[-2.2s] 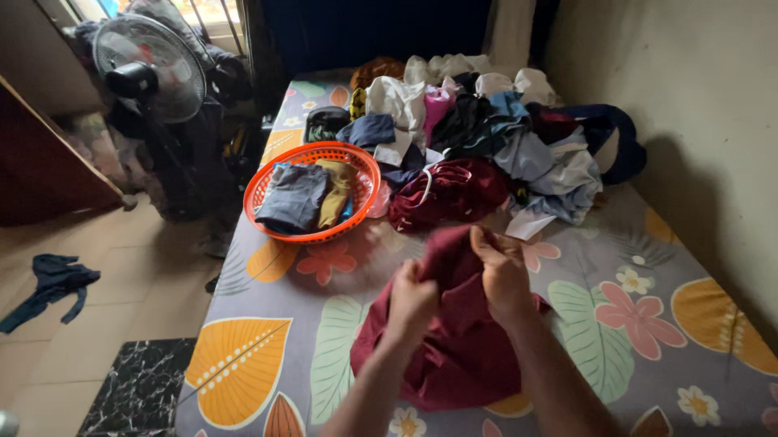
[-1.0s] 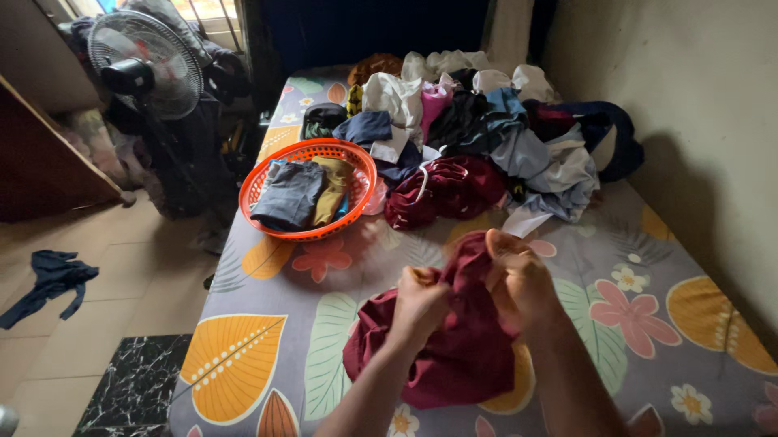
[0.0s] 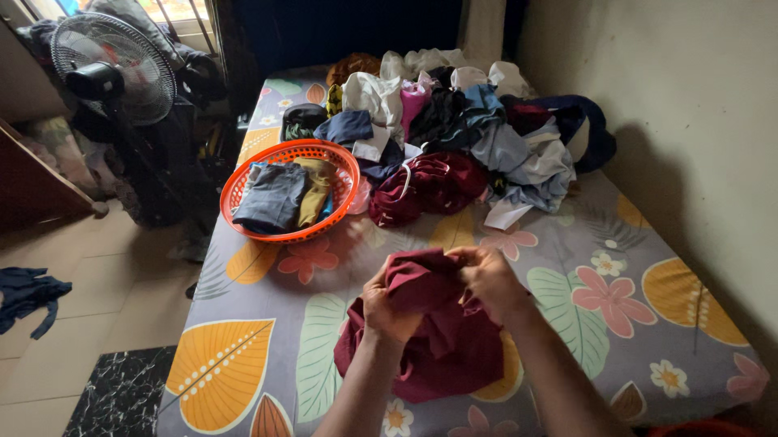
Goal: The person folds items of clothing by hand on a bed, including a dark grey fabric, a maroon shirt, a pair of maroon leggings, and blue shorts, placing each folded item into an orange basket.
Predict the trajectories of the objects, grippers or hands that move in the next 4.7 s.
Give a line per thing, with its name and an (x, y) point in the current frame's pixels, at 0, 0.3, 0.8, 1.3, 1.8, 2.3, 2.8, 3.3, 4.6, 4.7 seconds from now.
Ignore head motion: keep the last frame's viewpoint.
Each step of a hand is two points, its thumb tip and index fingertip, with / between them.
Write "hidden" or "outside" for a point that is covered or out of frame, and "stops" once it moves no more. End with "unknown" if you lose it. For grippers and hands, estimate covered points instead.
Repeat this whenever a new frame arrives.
maroon drawstring trousers: (432, 325) (436, 327) (437, 326) (434, 330) (486, 275) (454, 285) (488, 312) (459, 317) (455, 300) (457, 306)
left hand: (393, 258)/(417, 248) (406, 263)/(426, 260) (410, 255)/(427, 265) (412, 249)/(439, 260) (377, 322)/(369, 335) (369, 237)/(385, 231) (466, 320)/(465, 322) (383, 300)/(393, 294) (431, 255)/(431, 260) (415, 259)/(414, 264)
right hand: (458, 275)/(442, 258) (470, 246)/(451, 253) (455, 257)/(445, 248) (440, 263)/(440, 249) (542, 87)/(542, 82) (489, 255)/(476, 241) (487, 227)/(484, 236) (469, 260)/(479, 263) (451, 238)/(457, 249) (458, 234)/(467, 251)

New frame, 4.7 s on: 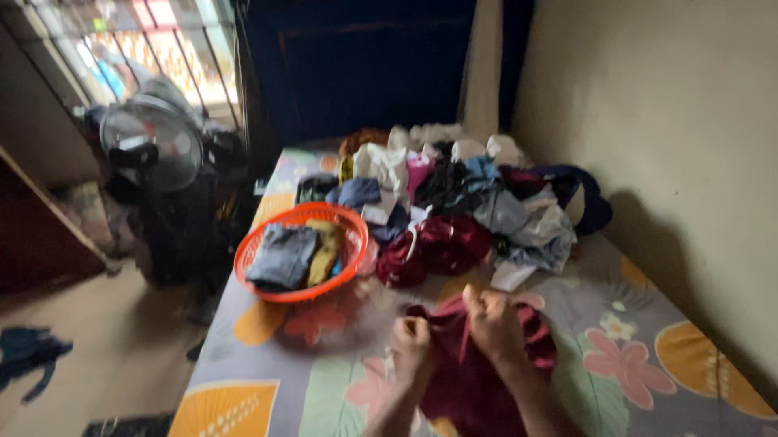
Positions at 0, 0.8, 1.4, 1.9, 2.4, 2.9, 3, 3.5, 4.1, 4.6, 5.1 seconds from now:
maroon drawstring trousers: (464, 367) (459, 376) (429, 381) (429, 398) (440, 407) (444, 411) (447, 415) (453, 418) (445, 355) (514, 317) (696, 221)
left hand: (422, 317)/(421, 323) (408, 323)/(419, 321) (410, 349)/(411, 342) (406, 337)/(410, 335) (410, 331)/(421, 333) (439, 353)/(436, 342) (438, 354)/(440, 339) (431, 349)/(429, 339) (346, 274)/(346, 259) (446, 231)/(455, 236) (527, 124)/(534, 126)
right hand: (463, 293)/(472, 310) (479, 304)/(466, 307) (434, 364)/(433, 344) (444, 360)/(432, 342) (439, 347)/(435, 337) (445, 353)/(446, 334) (448, 352)/(442, 329) (446, 335)/(440, 329) (544, 318)/(539, 308) (661, 290)/(663, 287) outside

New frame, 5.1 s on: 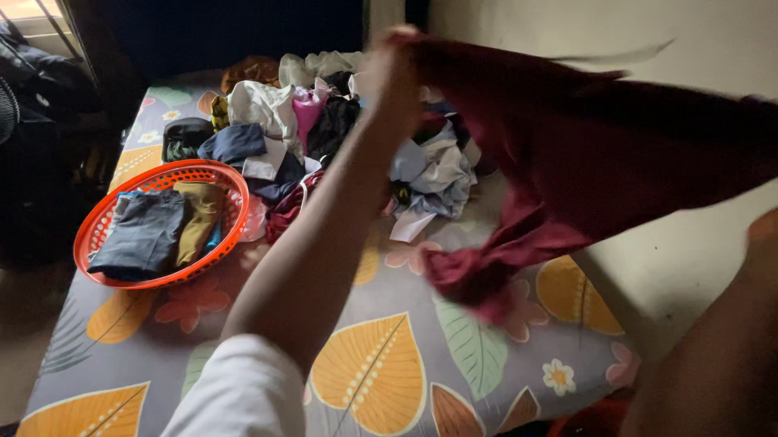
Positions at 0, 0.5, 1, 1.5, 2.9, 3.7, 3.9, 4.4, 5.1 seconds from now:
maroon drawstring trousers: (571, 158) (344, 311) (311, 282) (261, 307) (310, 289) (323, 281) (322, 277) (316, 279) (336, 259)
left hand: (401, 41)/(411, 43) (178, 276)/(174, 280) (229, 409)/(208, 411) (160, 429)/outside (473, 324)/(469, 310) (524, 301)/(519, 297) (521, 278)/(517, 273) (535, 275)/(527, 272) (600, 249)/(576, 239)
right hand: (728, 141)/(740, 115) (202, 433)/(209, 425) (225, 283)/(226, 267) (158, 300)/(151, 283) (544, 303)/(554, 304) (531, 329)/(554, 319) (523, 329)/(548, 317) (574, 301)/(566, 317) (572, 284)/(572, 272)

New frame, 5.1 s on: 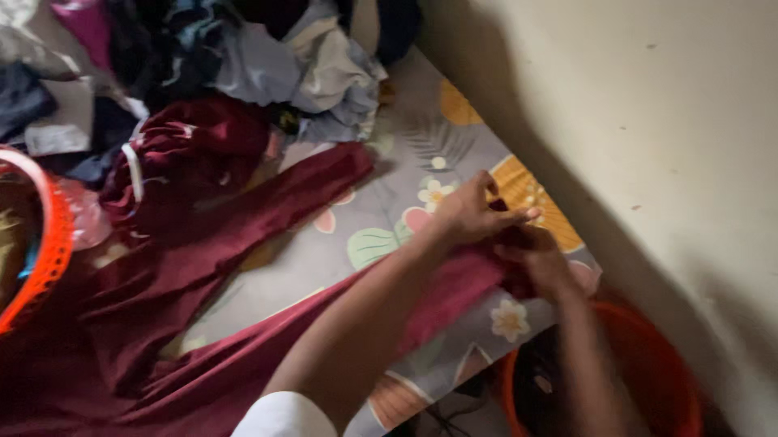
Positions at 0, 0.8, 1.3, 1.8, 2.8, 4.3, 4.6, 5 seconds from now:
maroon drawstring trousers: (158, 346) (226, 364) (206, 378) (158, 351) (212, 304) (242, 322) (224, 329) (235, 336)
left hand: (525, 222)/(494, 199) outside outside (267, 332)/(262, 326) (372, 155)/(362, 154) (69, 344)/(33, 357) (39, 350)/(22, 359) (9, 375)/outside
right hand: (497, 253)/(495, 232) (294, 431)/(288, 407) outside (353, 169)/(361, 164) (391, 138)/(390, 131) (259, 232)/(250, 214) (241, 260)/(227, 232) (251, 230)/(255, 220)

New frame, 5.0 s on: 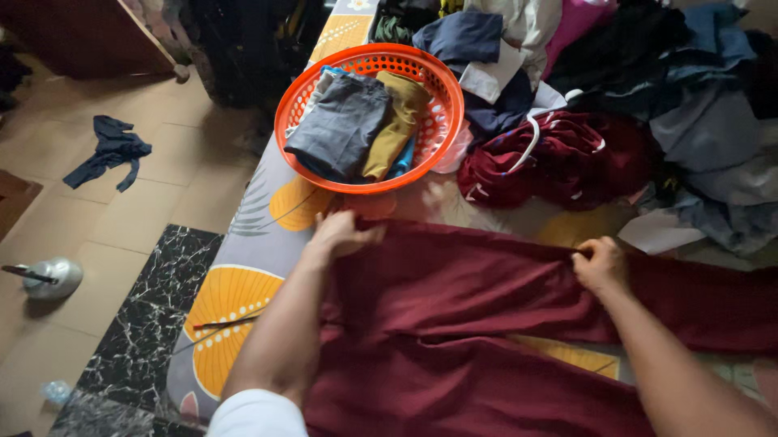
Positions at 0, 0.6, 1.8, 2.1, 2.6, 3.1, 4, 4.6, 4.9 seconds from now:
maroon drawstring trousers: (492, 322) (477, 336) (521, 373) (503, 307) (497, 316) (486, 291) (419, 329) (388, 355) (378, 348)
left hand: (375, 227)/(356, 209) (307, 403)/(305, 421) (281, 341)/(279, 368) (328, 262)/(339, 262) (362, 251)/(365, 259) (331, 300)/(334, 306) (332, 350)/(322, 344) (606, 435)/(601, 420) outside/(683, 414)
right hand: (575, 254)/(581, 247) outside outside (701, 286)/(715, 303) (637, 265)/(641, 272) (582, 311)/(572, 300) (591, 418)/(580, 423) (754, 401)/(760, 395) (683, 354)/(704, 364)

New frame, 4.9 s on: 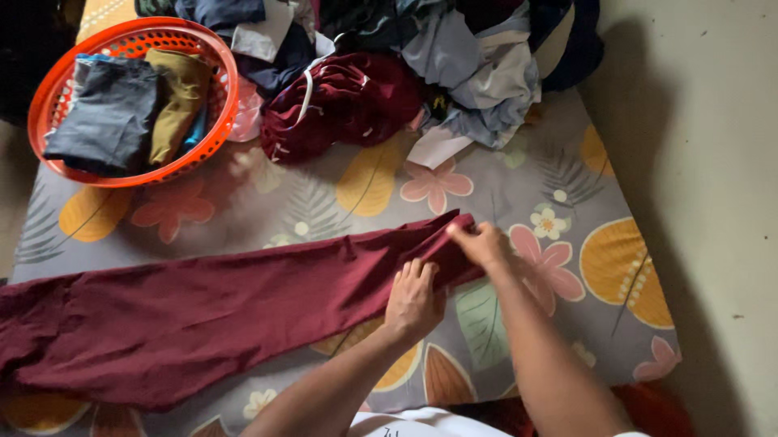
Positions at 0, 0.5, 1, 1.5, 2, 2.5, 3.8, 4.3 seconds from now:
maroon drawstring trousers: (219, 318) (235, 303) (252, 297) (279, 286) (168, 334) (187, 320) (312, 331) (304, 323)
left hand: (441, 293)/(436, 268) (423, 232)/(412, 221) (454, 221)/(452, 198) (406, 255)/(396, 246) (165, 289)/(173, 286) (138, 293)/(134, 282) (227, 308)/(215, 290) (282, 307)/(249, 305)
right hand: (458, 229)/(475, 232) (461, 265)/(478, 237) (462, 253)/(487, 241) (465, 231)/(470, 220) (205, 344)/(215, 262) (329, 262)/(352, 265) (368, 287)/(381, 263) (287, 321)/(319, 289)

